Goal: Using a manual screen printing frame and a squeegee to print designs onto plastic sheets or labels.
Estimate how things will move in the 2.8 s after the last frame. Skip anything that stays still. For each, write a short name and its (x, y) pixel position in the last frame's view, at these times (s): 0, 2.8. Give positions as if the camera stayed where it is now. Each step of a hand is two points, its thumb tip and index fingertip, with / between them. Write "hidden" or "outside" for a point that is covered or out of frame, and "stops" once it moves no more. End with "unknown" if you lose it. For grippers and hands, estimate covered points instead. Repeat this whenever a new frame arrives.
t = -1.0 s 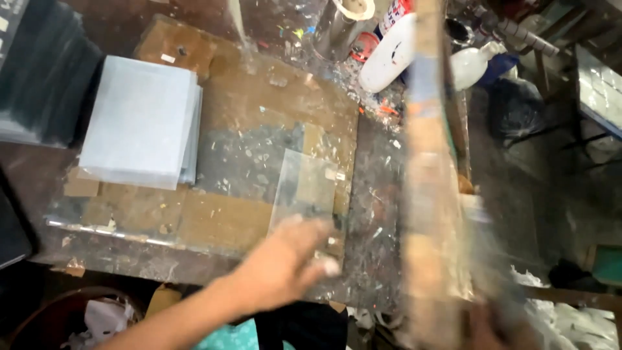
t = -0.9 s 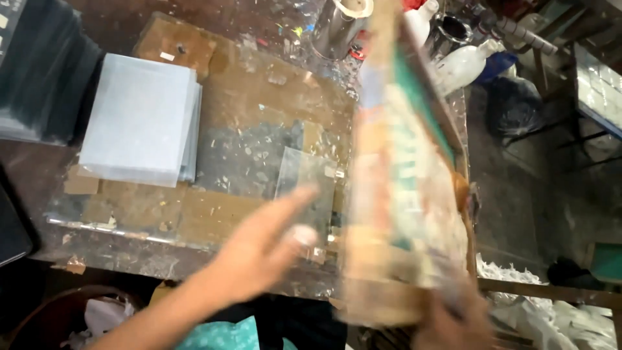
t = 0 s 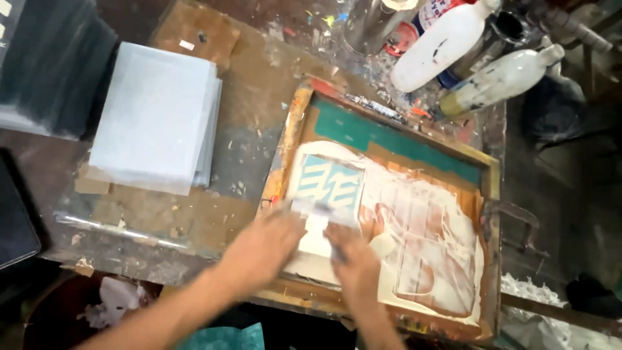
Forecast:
left hand: (292, 253)/(303, 227) (329, 266)/(337, 216)

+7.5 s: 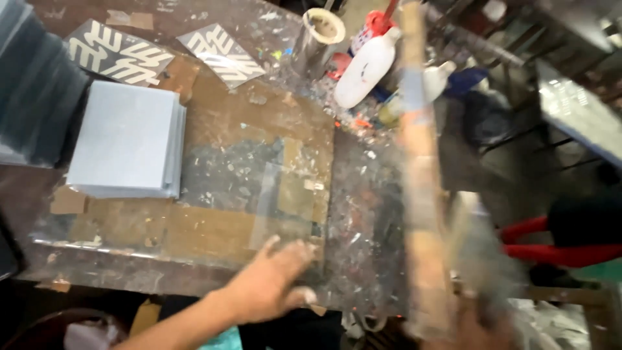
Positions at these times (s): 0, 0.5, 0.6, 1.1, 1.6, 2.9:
wooden screen printing frame: (428, 185) (317, 217) (316, 217) (303, 203) (302, 209) (321, 204)
squeegee: (481, 253) (335, 177) (326, 172) (379, 265) (337, 224) (263, 279)
left hand: (306, 293)/(307, 249) (208, 219)/(216, 208) (210, 221)/(216, 208) (211, 220)/(207, 203) (207, 222)/(206, 207) (244, 312)/(244, 286)
right hand: (445, 306)/(461, 291) (352, 193)/(346, 175) (349, 185)/(338, 169) (397, 282)/(386, 258) (336, 244)/(334, 239) (287, 307)/(272, 279)

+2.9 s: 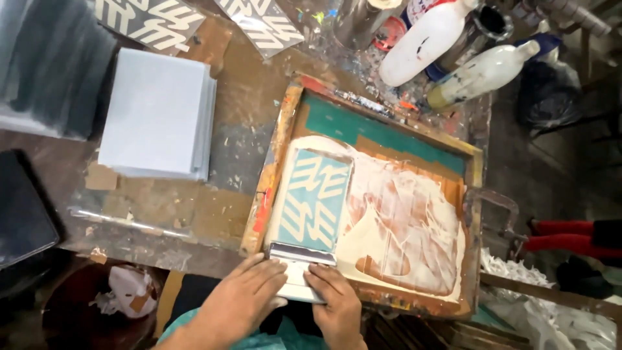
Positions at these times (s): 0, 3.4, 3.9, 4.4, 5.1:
wooden screen printing frame: (367, 199) hidden hidden (491, 195) (373, 214)
squeegee: (301, 270) hidden hidden (549, 282) (323, 228)
clear plastic sheet: hidden (170, 146) (338, 190) (332, 265) hidden
left hand: (282, 303)/(283, 276) (167, 125)/(155, 108) (332, 223)/(328, 186) (338, 299)/(337, 249) (293, 222)/(286, 196)

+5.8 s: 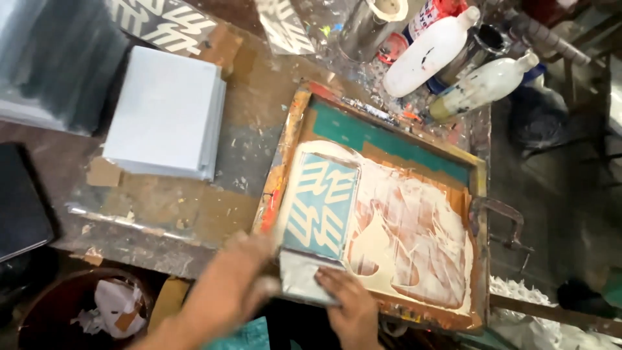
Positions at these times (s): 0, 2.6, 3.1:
squeegee: (309, 275) hidden (325, 233)
left hand: (275, 281)/(270, 240) (328, 257)/(327, 206) (291, 204)/(282, 185)

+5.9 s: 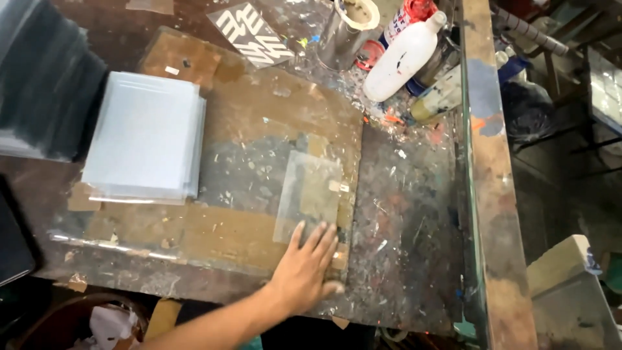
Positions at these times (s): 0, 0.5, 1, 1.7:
wooden screen printing frame: hidden hidden (453, 200) (357, 229)
squeegee: hidden hidden (517, 274) (307, 212)
clear plastic sheet: (308, 199) (307, 199) (304, 212) hidden
left hand: (341, 288)/(333, 236) (333, 287)/(332, 240) (324, 309)/(324, 247) (289, 223)/(288, 199)

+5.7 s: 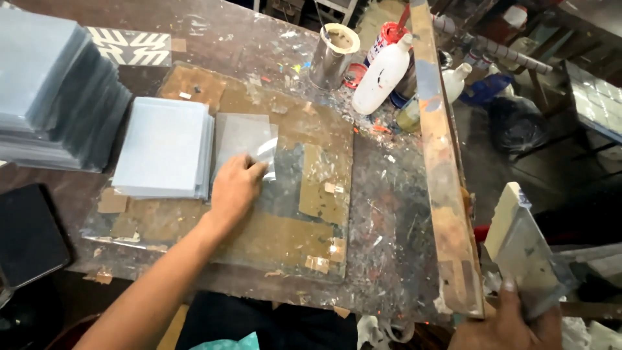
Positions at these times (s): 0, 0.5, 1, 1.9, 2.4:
wooden screen printing frame: hidden hidden (412, 175) (330, 196) (333, 206)
squeegee: hidden hidden (474, 227) (364, 230) (291, 187)
clear plastic sheet: (253, 154) (307, 168) (290, 188) hidden hidden
clear plastic sheet: (240, 141) (228, 136) stops
left hand: (259, 178)/(267, 167) (333, 233)/(329, 195) (301, 247)/(305, 208) (242, 215)/(231, 199) (278, 194)/(278, 174)

